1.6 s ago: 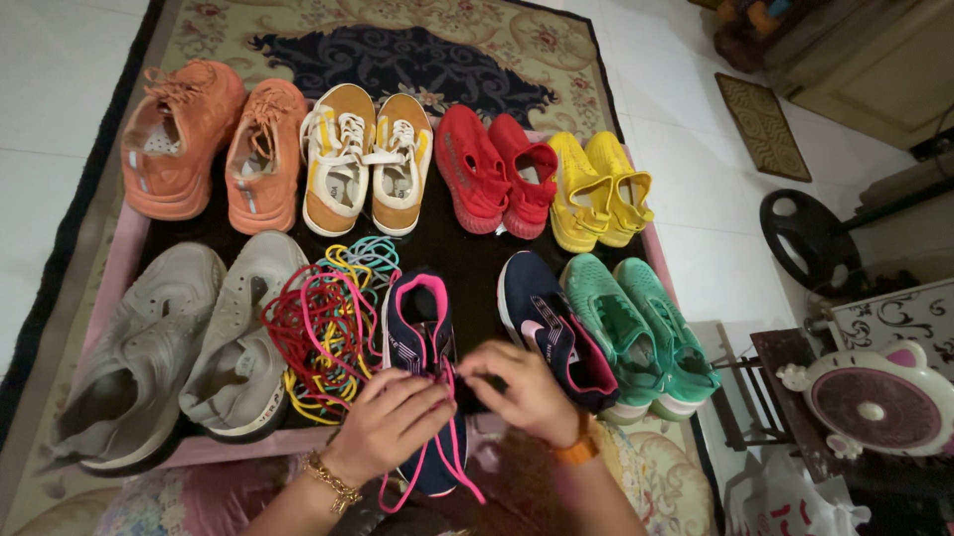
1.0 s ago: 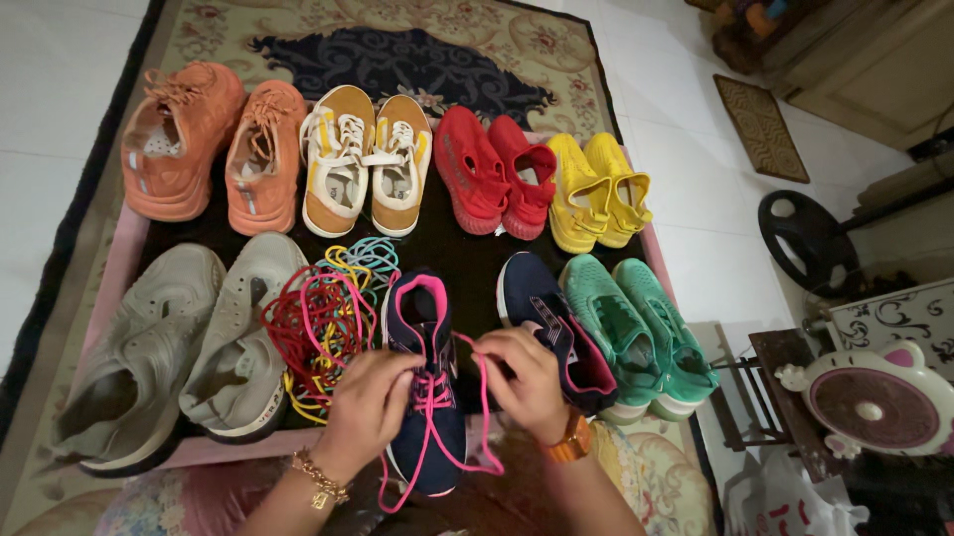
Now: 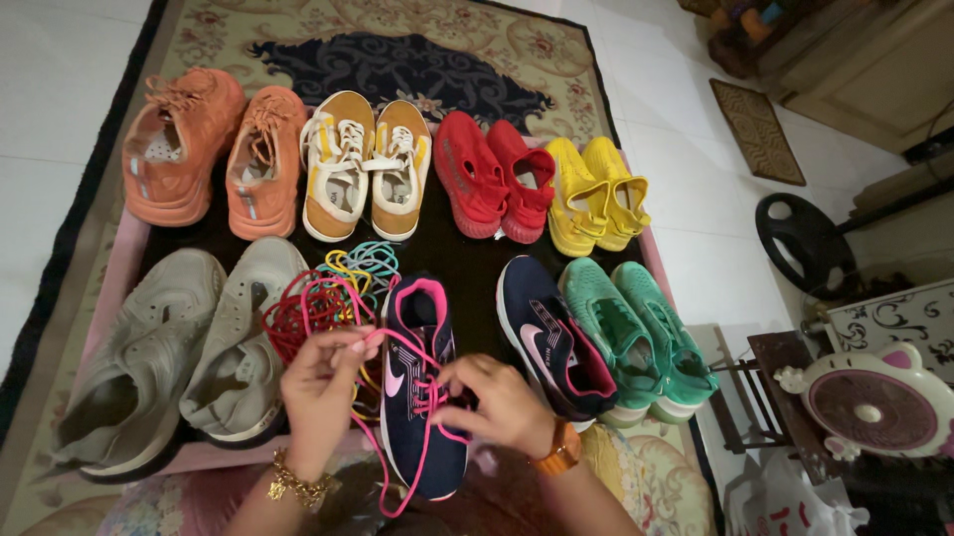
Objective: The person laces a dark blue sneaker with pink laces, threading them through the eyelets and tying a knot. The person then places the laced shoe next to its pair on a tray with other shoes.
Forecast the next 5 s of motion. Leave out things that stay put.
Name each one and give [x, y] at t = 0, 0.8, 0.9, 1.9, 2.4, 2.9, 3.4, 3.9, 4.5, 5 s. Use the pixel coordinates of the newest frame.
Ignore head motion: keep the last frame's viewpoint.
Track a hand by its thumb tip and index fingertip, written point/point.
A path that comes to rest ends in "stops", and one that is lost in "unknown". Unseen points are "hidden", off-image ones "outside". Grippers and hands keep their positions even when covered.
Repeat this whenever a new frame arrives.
left hand: [359, 343]/[359, 332] [413, 389]/[416, 373] [415, 392]/[417, 374] [413, 392]/[415, 377] [416, 400]/[418, 376] [417, 395]/[414, 375] [409, 388]/[408, 374] [406, 379]/[393, 377] [436, 434]/[427, 426] [412, 393]/[412, 374]
right hand: [434, 421]/[446, 384] [475, 367]/[470, 356] [485, 366]/[483, 351] [504, 336]/[500, 325] [449, 395]/[446, 373] [440, 406]/[440, 398] [449, 435]/[432, 413] [448, 434]/[428, 407] [435, 409]/[428, 406] [454, 505]/[447, 495]

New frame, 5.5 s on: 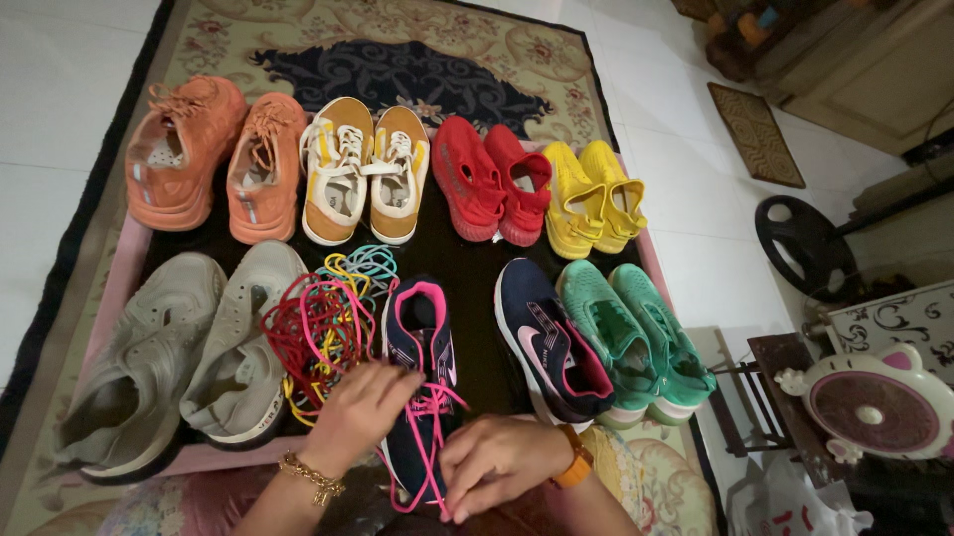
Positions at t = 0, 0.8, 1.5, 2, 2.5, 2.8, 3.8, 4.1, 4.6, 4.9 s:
left hand: [403, 396]/[413, 374] [359, 378]/[370, 363] [411, 395]/[406, 371] [397, 383]/[387, 379] [405, 398]/[403, 370] [410, 392]/[398, 380] [391, 384]/[382, 367] [408, 397]/[406, 375] [402, 385]/[391, 376] [408, 397]/[402, 374]
right hand: [462, 524]/[456, 522] [455, 386]/[453, 377] [463, 376]/[462, 367] [464, 371]/[463, 360] [468, 373]/[466, 341] [473, 357]/[450, 337] [477, 368]/[439, 344] stops

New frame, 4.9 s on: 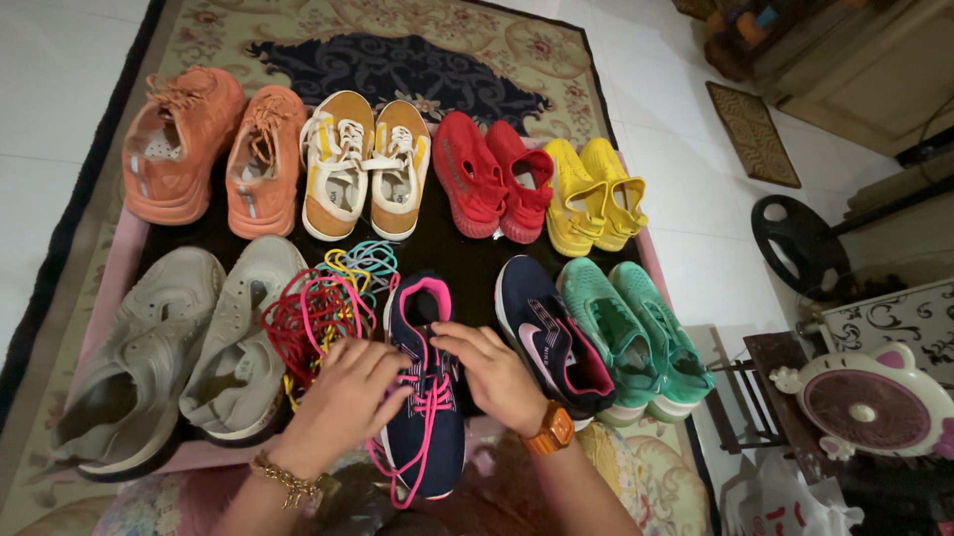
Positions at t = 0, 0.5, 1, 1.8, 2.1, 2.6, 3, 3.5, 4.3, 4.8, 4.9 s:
left hand: [407, 393]/[401, 370] [403, 385]/[392, 378] [350, 348]/[333, 351] [376, 378]/[397, 351] [405, 408]/[429, 383] [402, 410]/[423, 383] [406, 404]/[416, 388] [416, 409]/[416, 384] [387, 373]/[389, 371] [302, 330]/[301, 321] [292, 337]/[278, 324]
right hand: [475, 368]/[436, 340] [474, 368]/[435, 340] [465, 365]/[446, 347] [480, 460]/[476, 452] [487, 433]/[481, 426] [447, 391]/[440, 377] [447, 392]/[436, 378] [458, 383]/[450, 373] [439, 383]/[449, 383] stops

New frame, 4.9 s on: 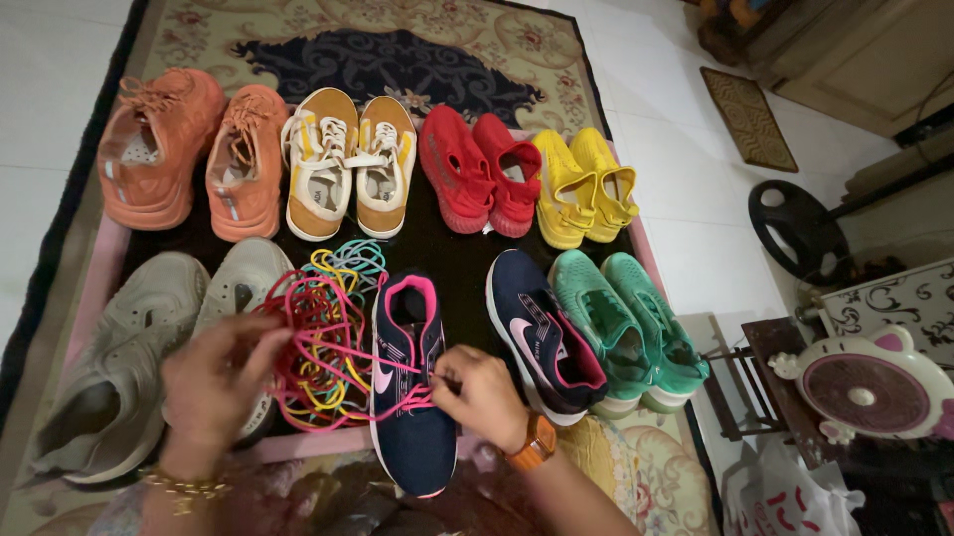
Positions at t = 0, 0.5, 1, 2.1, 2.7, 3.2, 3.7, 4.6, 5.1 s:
left hand: [280, 340]/[264, 327] [121, 315]/[96, 308] [380, 385]/[390, 360] [387, 388]/[401, 366] stops
right hand: [435, 383]/[446, 378] [437, 384]/[446, 378] [438, 381]/[438, 366] [423, 378]/[435, 373] [445, 388]/[447, 369] [432, 378]/[434, 370] [457, 372]/[447, 356] [470, 363]/[465, 353] [446, 376]/[441, 367]

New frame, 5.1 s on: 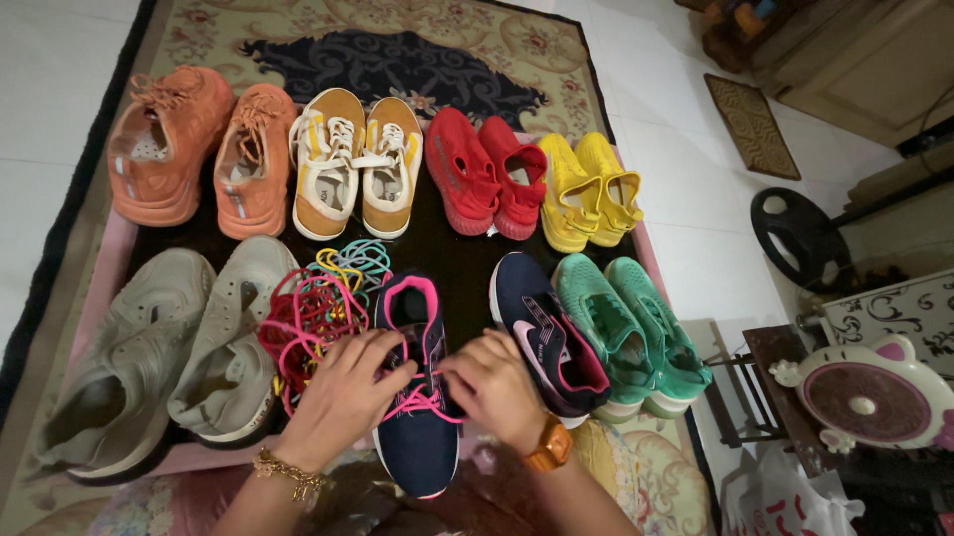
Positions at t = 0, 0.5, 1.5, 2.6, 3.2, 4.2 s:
right hand: [452, 377]/[448, 369] [453, 379]/[448, 364] [448, 384]/[446, 367] [442, 384]/[442, 368] [458, 380]/[446, 365] [466, 368]/[467, 363]

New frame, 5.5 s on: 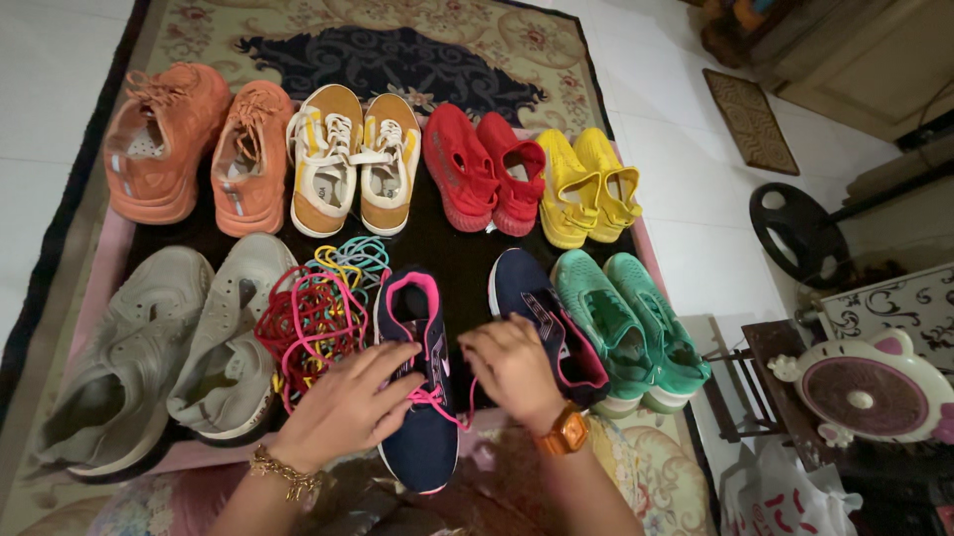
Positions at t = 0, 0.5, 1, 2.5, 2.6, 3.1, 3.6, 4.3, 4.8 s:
left hand: [406, 407]/[414, 377] [379, 393]/[395, 374] [387, 392]/[412, 363] [398, 398]/[405, 381] [394, 397]/[402, 381] [390, 397]/[399, 380] [382, 400]/[403, 378] [384, 397]/[399, 374] [382, 398]/[396, 372]
right hand: [472, 354]/[468, 340] [448, 381]/[429, 368] [445, 387]/[426, 371] [451, 375]/[436, 358] [455, 372]/[448, 357] [450, 369]/[434, 356] [452, 371]/[439, 355] [445, 401]/[447, 389] [451, 411]/[450, 403]

